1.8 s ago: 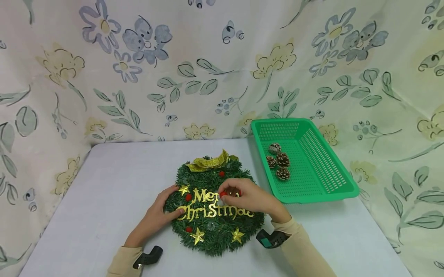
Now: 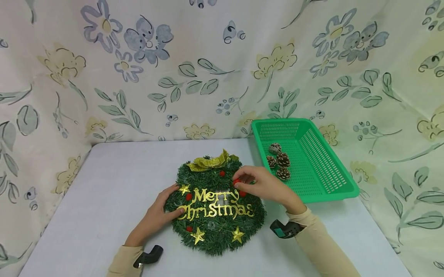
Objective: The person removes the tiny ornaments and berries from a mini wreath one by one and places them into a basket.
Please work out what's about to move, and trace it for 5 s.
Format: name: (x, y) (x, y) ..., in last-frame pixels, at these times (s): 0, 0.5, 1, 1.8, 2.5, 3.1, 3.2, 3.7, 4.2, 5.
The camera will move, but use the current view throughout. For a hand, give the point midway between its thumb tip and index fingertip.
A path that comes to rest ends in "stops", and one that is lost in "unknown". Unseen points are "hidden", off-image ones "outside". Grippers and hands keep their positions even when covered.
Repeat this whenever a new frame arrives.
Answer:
small red berry: (236, 182) (244, 177) (250, 173) (256, 172) (260, 170) (264, 168) (265, 168) (266, 164) (268, 163) (272, 162)
right hand: (233, 185) (242, 180) (248, 176) (254, 175) (258, 173) (262, 171) (262, 171) (264, 167) (267, 164) (270, 164)

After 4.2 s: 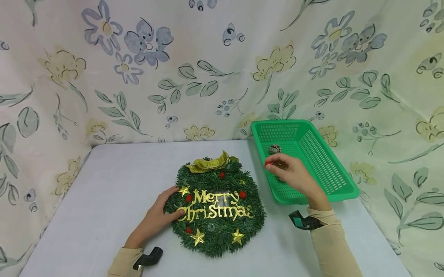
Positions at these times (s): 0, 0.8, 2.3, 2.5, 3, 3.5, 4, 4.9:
small red berry: (268, 164) (272, 163) (280, 158) (281, 156) (279, 152) (279, 151) (278, 153) (277, 155)
right hand: (267, 166) (270, 165) (278, 158) (278, 155) (278, 152) (278, 151) (276, 153) (275, 156)

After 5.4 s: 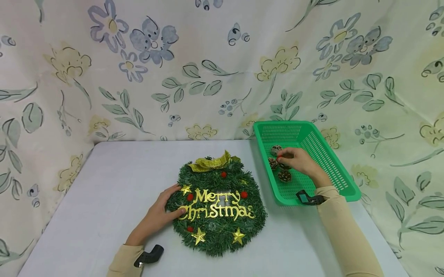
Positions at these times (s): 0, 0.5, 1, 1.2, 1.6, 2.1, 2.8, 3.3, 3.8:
small red berry: (280, 158) (280, 158) (275, 175) stops
right hand: (278, 158) (277, 159) (279, 158) (279, 157) (279, 155) (277, 153) (270, 155) (264, 157) (258, 161)

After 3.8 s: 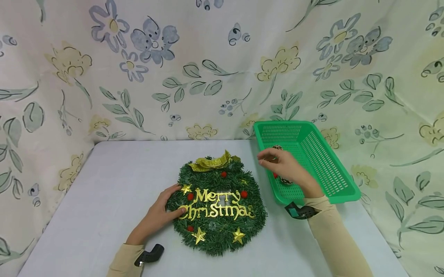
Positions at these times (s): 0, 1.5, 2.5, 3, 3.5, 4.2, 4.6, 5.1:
right hand: (258, 160) (244, 172) (242, 178) (239, 182) (235, 187) (234, 189) (233, 192) (233, 193)

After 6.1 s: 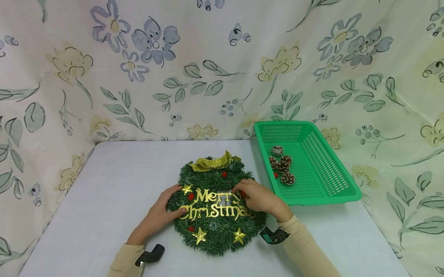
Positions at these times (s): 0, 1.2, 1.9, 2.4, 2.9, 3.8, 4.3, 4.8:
small red berry: (243, 195) hidden (235, 186) (238, 182) (241, 178) (250, 172) (258, 166) (263, 164)
right hand: (241, 195) (234, 197) (230, 191) (234, 184) (237, 181) (246, 174) (254, 168) (260, 165)

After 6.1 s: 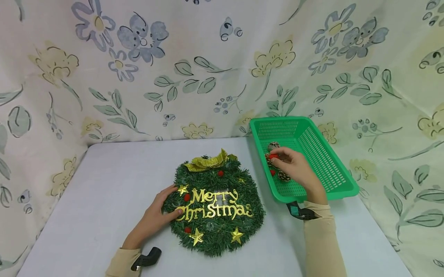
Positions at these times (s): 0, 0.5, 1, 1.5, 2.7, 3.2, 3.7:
small red berry: (273, 157) (280, 156) (282, 157) (282, 159) (279, 164) (279, 176) (279, 189)
right hand: (271, 157) (277, 156) (280, 158) (279, 160) (276, 166) (277, 165) (278, 162)

